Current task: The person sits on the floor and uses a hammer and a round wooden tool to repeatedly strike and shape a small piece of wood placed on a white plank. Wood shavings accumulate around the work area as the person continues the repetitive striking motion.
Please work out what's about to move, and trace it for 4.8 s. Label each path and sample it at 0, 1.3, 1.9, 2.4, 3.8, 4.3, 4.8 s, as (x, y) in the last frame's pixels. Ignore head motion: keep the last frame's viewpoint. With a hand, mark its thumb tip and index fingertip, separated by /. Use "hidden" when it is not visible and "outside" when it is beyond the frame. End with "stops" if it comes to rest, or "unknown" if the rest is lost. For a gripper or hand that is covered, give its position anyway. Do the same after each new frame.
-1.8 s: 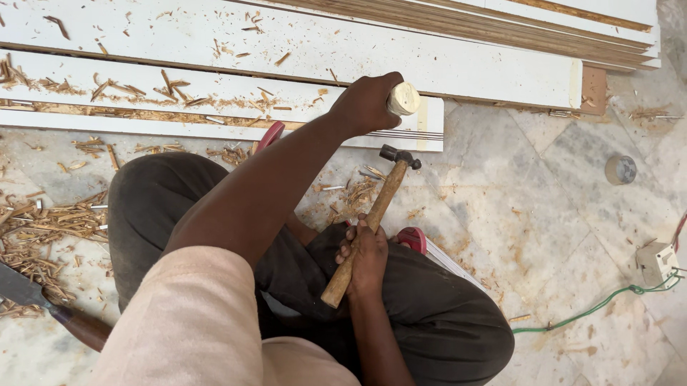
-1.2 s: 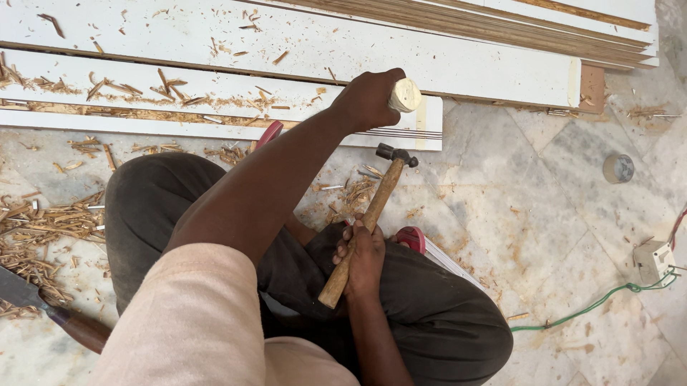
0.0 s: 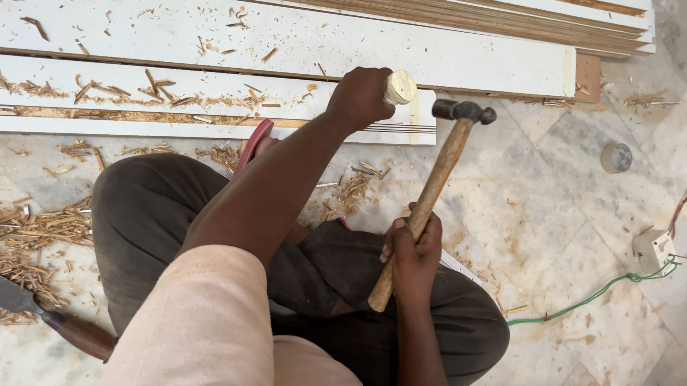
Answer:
ball-peen hammer with wooden handle: (427, 199) (417, 200) (437, 178) (478, 175) (444, 208) (455, 214) (464, 208)
chisel with round cream-taped handle: (395, 89) (391, 88) (390, 90) (393, 94) (398, 115) (397, 120) (393, 123)
left hand: (388, 107)/(388, 90) (385, 108)/(385, 88) (386, 108)/(382, 93) (387, 112)/(383, 96) (385, 132)/(384, 119) (383, 137)/(381, 124) (380, 138)/(378, 125)
right hand: (399, 225)/(409, 205) (392, 226)/(401, 206) (415, 209)/(425, 186) (453, 205)/(458, 185) (428, 223)/(425, 224) (444, 226)/(440, 220) (450, 219)/(448, 215)

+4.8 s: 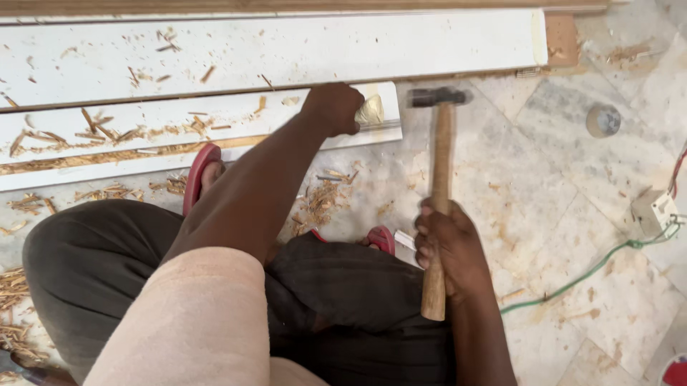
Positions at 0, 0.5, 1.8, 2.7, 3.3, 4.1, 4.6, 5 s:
ball-peen hammer with wooden handle: (440, 199) (462, 175) (409, 196) hidden hidden (321, 223) (348, 223) (413, 192)
chisel with round cream-taped handle: (365, 110) (362, 112) (310, 103) (20, 117) (88, 117) (292, 76) (329, 85) (345, 92)
left hand: (353, 130)/(349, 116) (342, 128)/(346, 117) (296, 119)/(296, 98) (62, 127)/(62, 118) (88, 122)/(92, 103) (306, 97)/(295, 68) (329, 108)/(326, 82) (341, 114)/(341, 84)
right hand: (426, 214)/(425, 208) (441, 196)/(442, 192) (392, 198)/(393, 200) (78, 243)/outside (234, 183)/(230, 149) (316, 232)/(318, 197) (341, 230)/(340, 227) (396, 199)/(396, 200)

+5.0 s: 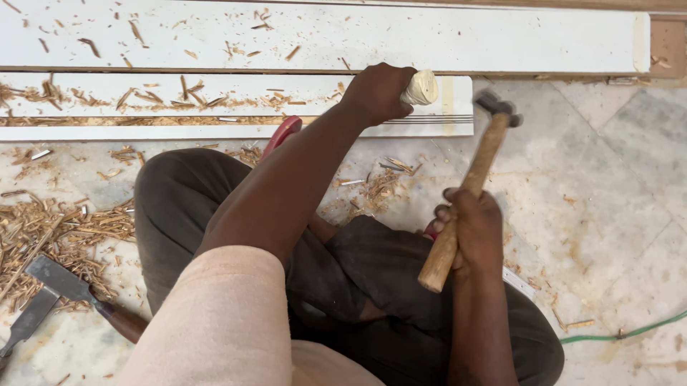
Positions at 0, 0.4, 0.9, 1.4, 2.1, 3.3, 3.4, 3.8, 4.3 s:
ball-peen hammer with wooden handle: (470, 188) (501, 176) (489, 173) (480, 170) (509, 153) (521, 171) (549, 174) (491, 184) (525, 185)
chisel with round cream-taped handle: (415, 89) (417, 84) (424, 80) (423, 79) (417, 76) (429, 96) (432, 97) (390, 122) (420, 108)
left hand: (408, 110)/(412, 82) (414, 106)/(411, 81) (422, 102)/(422, 75) (422, 102)/(421, 73) (418, 98)/(417, 71) (421, 115)/(419, 96) (422, 117)/(419, 100) (372, 136)/(379, 120) (406, 125)/(410, 106)
right hand: (452, 192)/(451, 194) (480, 184)/(486, 176) (467, 184)/(474, 171) (458, 181)/(468, 174) (473, 199)/(508, 169) (488, 194)/(503, 172) (511, 196)/(533, 175) (470, 192)/(475, 175) (504, 193)/(508, 173)

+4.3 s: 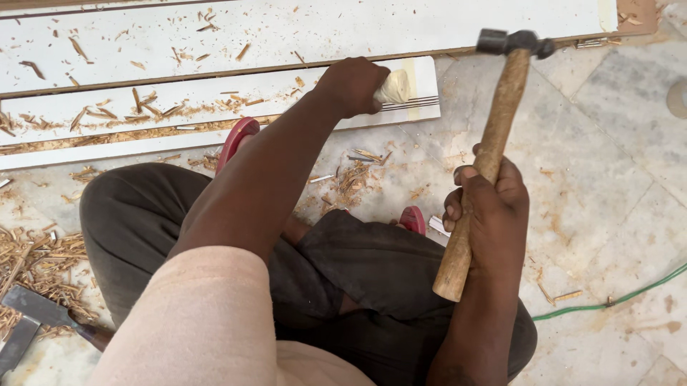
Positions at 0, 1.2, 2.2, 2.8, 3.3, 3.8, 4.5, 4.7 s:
ball-peen hammer with wooden handle: (489, 161) (479, 151) (438, 169) (481, 148) (480, 153) (430, 182) (470, 157) (467, 157)
chisel with round cream-taped handle: (389, 88) (365, 62) (392, 75) (395, 83) (395, 82) (384, 86) (373, 86) (369, 86)
left hand: (376, 108)/(378, 87) (370, 83)/(364, 60) (387, 96)/(383, 77) (384, 104)/(380, 85) (382, 106)/(381, 86) (371, 106)/(371, 87) (361, 105)/(361, 87) (358, 105)/(357, 87)
right hand: (467, 172)/(474, 150) (451, 175)/(466, 147) (418, 185)/(428, 162) (455, 173)/(463, 156) (452, 167)/(466, 155) (412, 188)/(418, 175) (448, 166)/(457, 149) (446, 167)/(455, 149)

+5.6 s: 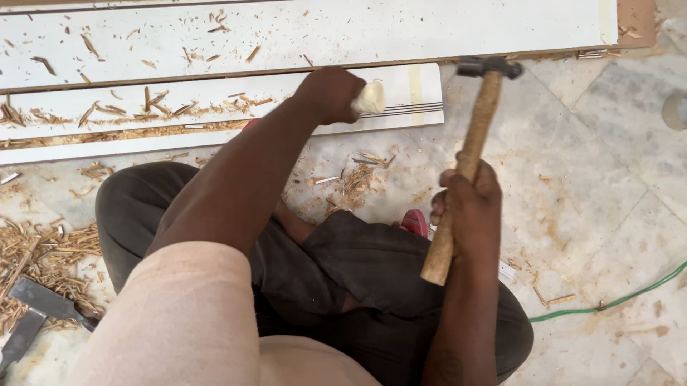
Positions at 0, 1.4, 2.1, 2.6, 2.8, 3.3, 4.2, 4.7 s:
ball-peen hammer with wooden handle: (467, 166) (478, 171) (395, 190) (399, 195) (370, 210) (348, 220) (402, 183) (417, 184)
chisel with round cream-taped handle: (366, 99) (374, 98) (336, 116) (324, 69) (320, 69) (328, 84) (368, 90) (367, 94)
left hand: (352, 117)/(357, 101) (360, 117)/(364, 98) (321, 130)/(327, 114) (323, 92)/(320, 68) (325, 90)/(323, 61) (329, 108)/(328, 78) (356, 108)/(357, 89) (354, 113)/(354, 94)
right hand: (449, 175)/(456, 155) (460, 182)/(465, 162) (380, 195)/(383, 184) (386, 190)/(385, 189) (362, 207)/(361, 208) (340, 228)/(339, 222) (384, 214)/(391, 188) (396, 209)/(403, 185)

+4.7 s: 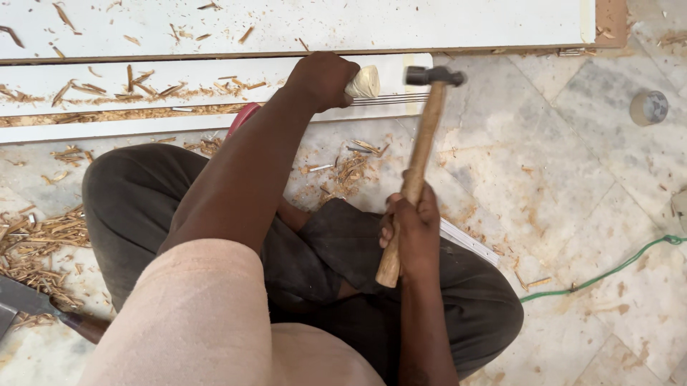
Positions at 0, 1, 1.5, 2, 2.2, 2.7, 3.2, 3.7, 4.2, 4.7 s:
ball-peen hammer with wooden handle: (416, 174) (430, 167) (398, 175) (437, 173) (450, 172) (432, 175) (432, 175) (384, 183) (398, 185) (400, 180)
chisel with round cream-taped handle: (360, 84) (356, 84) (324, 82) (375, 87) (376, 87) (372, 90) (370, 89) (326, 98) (334, 76) (292, 61)
left hand: (347, 102)/(347, 83) (342, 101)/(343, 81) (312, 102)/(312, 81) (359, 106)/(366, 85) (359, 106)/(367, 85) (353, 107)/(359, 89) (352, 106)/(357, 89) (310, 111)/(314, 94) (323, 87)/(339, 59) (301, 85)/(292, 43)
right hand: (397, 198)/(402, 174) (406, 192)/(412, 170) (380, 194)/(383, 183) (417, 188)/(423, 170) (427, 189)/(434, 172) (411, 192)/(416, 173) (410, 194)/(415, 172) (372, 196)/(372, 180) (385, 193)/(387, 184) (386, 188)/(390, 179)

